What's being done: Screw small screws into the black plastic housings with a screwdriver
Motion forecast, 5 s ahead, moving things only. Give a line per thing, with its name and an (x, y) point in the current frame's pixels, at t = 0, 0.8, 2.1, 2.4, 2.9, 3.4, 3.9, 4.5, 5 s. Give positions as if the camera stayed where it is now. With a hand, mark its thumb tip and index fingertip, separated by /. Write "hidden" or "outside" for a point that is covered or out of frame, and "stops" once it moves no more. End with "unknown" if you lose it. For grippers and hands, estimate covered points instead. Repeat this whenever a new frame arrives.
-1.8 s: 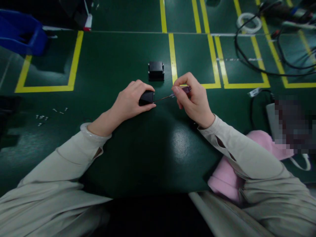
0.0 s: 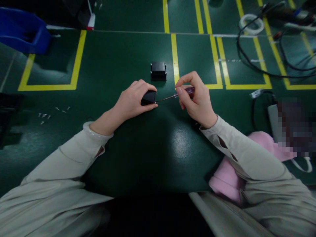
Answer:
left hand: (155, 105)/(155, 93) (155, 105)/(154, 93) (156, 105)/(155, 93) (156, 105)/(155, 93) (156, 105)/(155, 92) (156, 105)/(155, 93) (159, 107)/(162, 95) (156, 106)/(161, 92) (156, 104)/(157, 101)
right hand: (177, 89)/(177, 90) (178, 87)/(177, 90) (178, 88)/(177, 88) (178, 88)/(176, 89) (177, 87)/(178, 86) (175, 89)/(176, 90) (175, 87)/(178, 87) (173, 95)/(172, 90) (173, 97)/(172, 90)

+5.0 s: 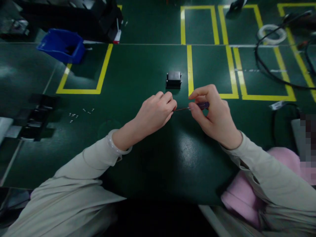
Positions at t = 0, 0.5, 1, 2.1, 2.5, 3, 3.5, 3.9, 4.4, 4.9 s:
purple-handled screwdriver: (191, 108) (190, 109) (190, 109) (203, 100) (204, 100) (204, 100) (203, 101) (200, 104) stops
left hand: (171, 110)/(171, 108) (174, 108)/(172, 109) (173, 108)/(172, 108) (174, 107)/(171, 110) (174, 109)/(171, 110) (175, 106)/(172, 108) (173, 109)/(171, 108) (174, 108)/(172, 108) (174, 109)/(172, 107) (156, 111)/(153, 110)
right hand: (190, 106)/(189, 100) (189, 108)/(188, 102) (188, 109)/(187, 103) (205, 92)/(200, 91) (206, 90)/(202, 91) (204, 90)/(202, 93) (203, 91)/(202, 94) (199, 95)/(199, 98) stops

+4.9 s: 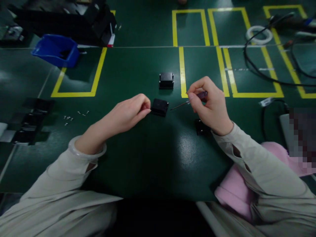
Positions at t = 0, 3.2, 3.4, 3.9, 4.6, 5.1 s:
purple-handled screwdriver: (190, 102) (190, 97) (190, 95) (193, 102) (191, 103) (190, 105)
black plastic housing: (160, 107) (160, 107) (160, 107) (167, 114) stops

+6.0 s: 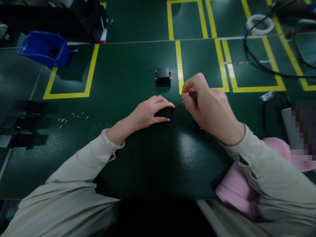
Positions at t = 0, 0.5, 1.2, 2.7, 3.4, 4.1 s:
purple-handled screwdriver: (186, 101) (185, 102) (186, 100) (188, 95) stops
black plastic housing: (164, 113) (165, 112) (162, 108) (161, 102) stops
left hand: (169, 119)/(174, 107) (175, 122)/(168, 98) (163, 115)/(169, 99) (166, 108)/(167, 97) stops
right hand: (181, 96)/(182, 94) (183, 94)/(182, 94) (183, 92)/(183, 93) (188, 84)/(184, 86) (186, 86)/(184, 91) (187, 86)/(187, 94)

